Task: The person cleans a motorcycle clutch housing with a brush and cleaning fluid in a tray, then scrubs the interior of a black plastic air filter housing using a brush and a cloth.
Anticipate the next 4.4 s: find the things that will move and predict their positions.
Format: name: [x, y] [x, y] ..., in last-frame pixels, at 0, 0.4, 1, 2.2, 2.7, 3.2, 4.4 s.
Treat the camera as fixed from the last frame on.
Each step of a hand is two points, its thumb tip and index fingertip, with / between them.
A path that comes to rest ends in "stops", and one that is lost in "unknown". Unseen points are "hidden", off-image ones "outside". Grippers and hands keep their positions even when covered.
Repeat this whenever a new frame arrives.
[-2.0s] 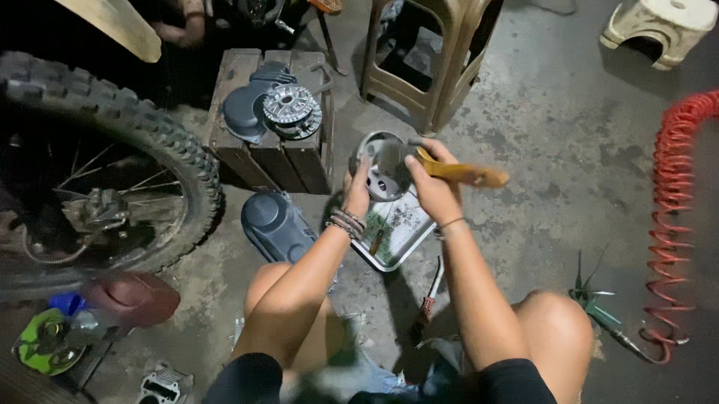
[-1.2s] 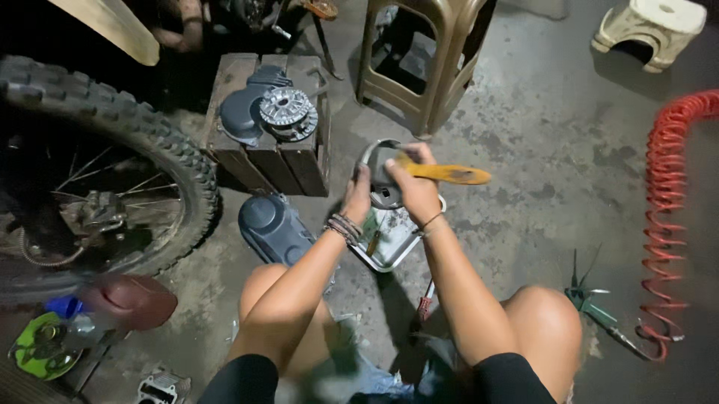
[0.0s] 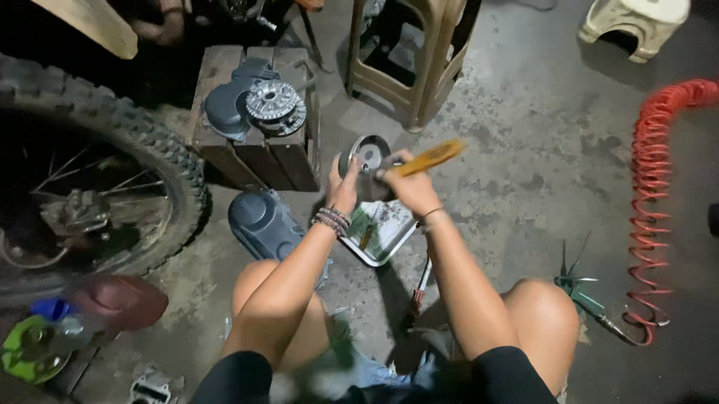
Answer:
round metal clutch housing: [368, 165] [364, 162] [362, 160] [294, 185] [204, 236] [207, 272] [229, 271]
yellow-handled paintbrush: [413, 165] [436, 157] [416, 168] [374, 169] [372, 181] [370, 221] [322, 237]
left hand: [352, 157]/[339, 153] [340, 154]/[339, 148] [332, 145]/[344, 155] [292, 202]/[282, 192] [200, 239]/[191, 241] [200, 262]/[196, 274] [224, 297]/[210, 279]
right hand: [384, 172]/[391, 161] [406, 159]/[408, 143] [392, 167]/[389, 171] [348, 163]/[339, 180] [357, 166]/[339, 172] [358, 200]/[360, 209] [299, 231]/[304, 235]

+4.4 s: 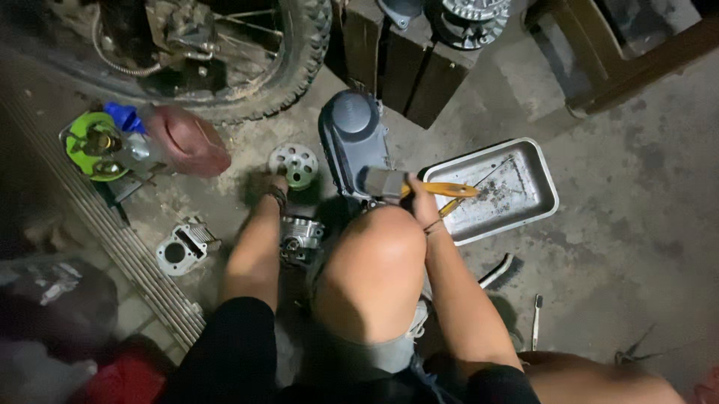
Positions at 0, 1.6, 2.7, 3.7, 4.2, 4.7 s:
yellow-handled paintbrush: [418, 187] [377, 150] [390, 158] stops
black plastic air filter housing: [398, 10] [408, 8] hidden [586, 142] [595, 156] [590, 153]
left hand: [284, 186]/[277, 161] outside unknown
right hand: [401, 170]/[399, 175] [365, 163]/[372, 170] [393, 171]/[398, 170] [677, 174]/[656, 161] [714, 181]/[693, 179] [718, 180]/[704, 174]

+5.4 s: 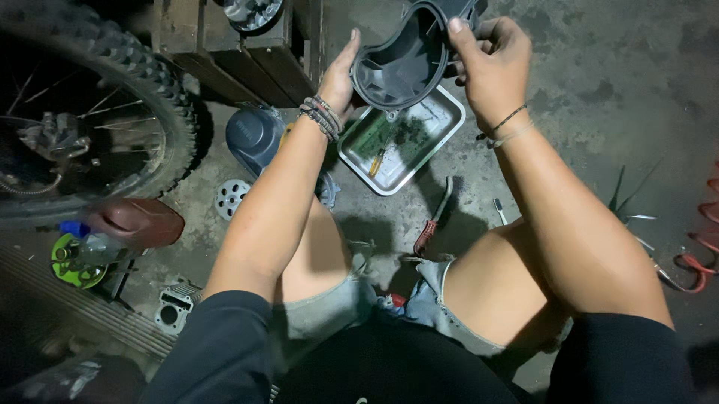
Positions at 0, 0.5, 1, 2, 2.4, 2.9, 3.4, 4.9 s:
black plastic air filter housing: [407, 54] [413, 61] [400, 104] [391, 121] [381, 107] [378, 113] [381, 106] [364, 97]
white toothbrush: [500, 212] [500, 212] [500, 212] [501, 189] [476, 137] [400, 161] [408, 150] [393, 150]
left hand: [355, 39]/[355, 30] [365, 63]/[370, 37] [399, 98]/[394, 91] [398, 131]/[398, 114] [385, 114]/[374, 106] [389, 127]/[389, 119] [397, 121]/[395, 109] [382, 115]/[379, 106]
right hand: [458, 23]/[474, 42] [469, 21]/[480, 29] [462, 66]/[485, 79] [489, 203]/[497, 205] [482, 146]/[479, 141] [404, 184]/[394, 152] [409, 171]/[399, 145] [409, 174]/[390, 149]

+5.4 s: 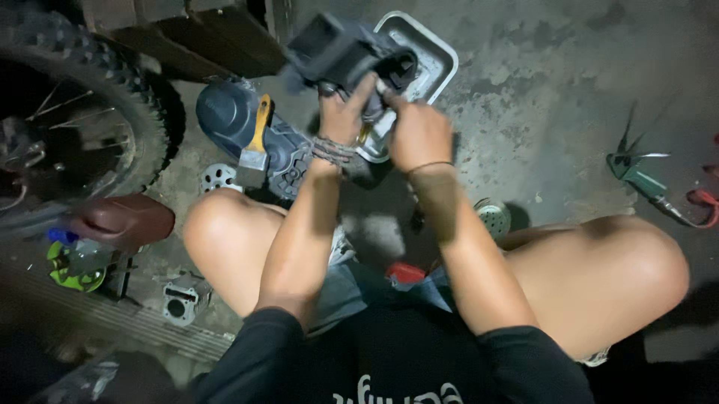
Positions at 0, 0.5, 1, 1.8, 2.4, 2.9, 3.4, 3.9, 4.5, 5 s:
black plastic air filter housing: [351, 61] [307, 61] [316, 58] [311, 81] [321, 72] [333, 77] [347, 71] [362, 81] [341, 85] [330, 78]
white toothbrush: [388, 97] [375, 105] [367, 102] [397, 127] [379, 106] [378, 111] [378, 105] [385, 128] [373, 126] [355, 118]
left hand: [364, 74]/[363, 64] [312, 61]/[304, 57] [325, 91]/[319, 71] [314, 70]/[301, 88] [332, 84]/[310, 75] [348, 74]/[338, 76] [345, 64]/[322, 85] [335, 69]/[349, 74] [303, 88]/[309, 81] [322, 102]/[307, 88]
right hand: [408, 131]/[388, 98] [398, 138]/[380, 104] [389, 140]/[370, 104] [409, 146]/[401, 133] [394, 144]/[380, 117] [394, 141]/[376, 113] [402, 142]/[379, 115] [400, 145]/[393, 139] [383, 146]/[372, 128] [373, 152]/[357, 127]

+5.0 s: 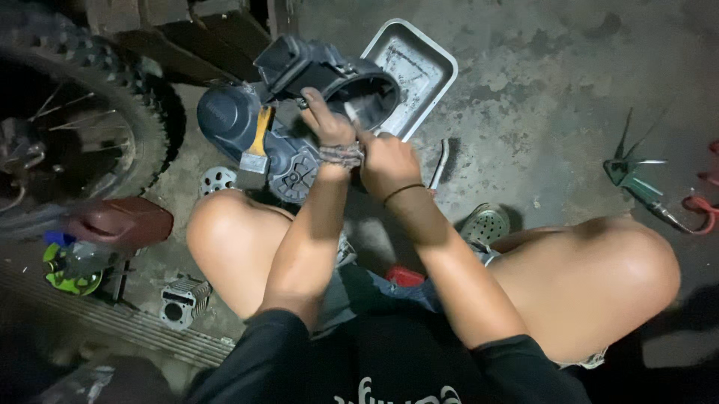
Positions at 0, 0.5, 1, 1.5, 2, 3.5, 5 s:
black plastic air filter housing: [331, 83] [315, 75] [376, 57] [354, 123] [362, 110] [335, 121] [347, 134]
white toothbrush: [356, 121] [375, 115] [413, 65] [393, 89] [413, 105] [401, 108] [390, 122]
left hand: [323, 107]/[309, 92] [300, 92]/[288, 83] [321, 88]/[323, 71] [346, 103]/[354, 97] [368, 104]/[369, 84] [360, 104]/[354, 100] [370, 114]/[363, 112]
right hand: [374, 155]/[358, 131] [385, 132]/[383, 126] [422, 86]/[424, 79] [408, 101]/[408, 93] [428, 117]/[424, 104] [425, 121]/[420, 113] [398, 130]/[398, 118]

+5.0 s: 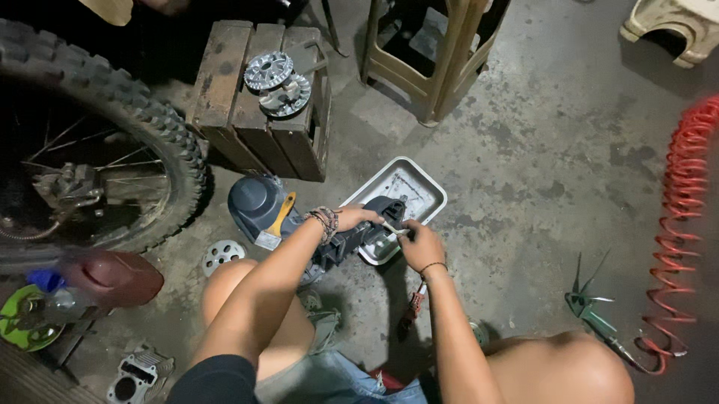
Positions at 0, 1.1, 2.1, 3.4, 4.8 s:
black plastic air filter housing: [358, 232] [362, 229] [356, 212] [358, 220] [355, 224]
white toothbrush: [394, 229] [408, 213] [421, 213] [410, 215] [406, 216]
left hand: [382, 220]/[373, 218] [377, 212]/[383, 211] [377, 194]/[375, 189] [374, 205]/[366, 199] [381, 207]/[367, 195]
right hand: [400, 236]/[401, 227] [424, 226]/[419, 216] [435, 225]/[430, 215] [424, 227]/[418, 218] [421, 228]/[417, 219]

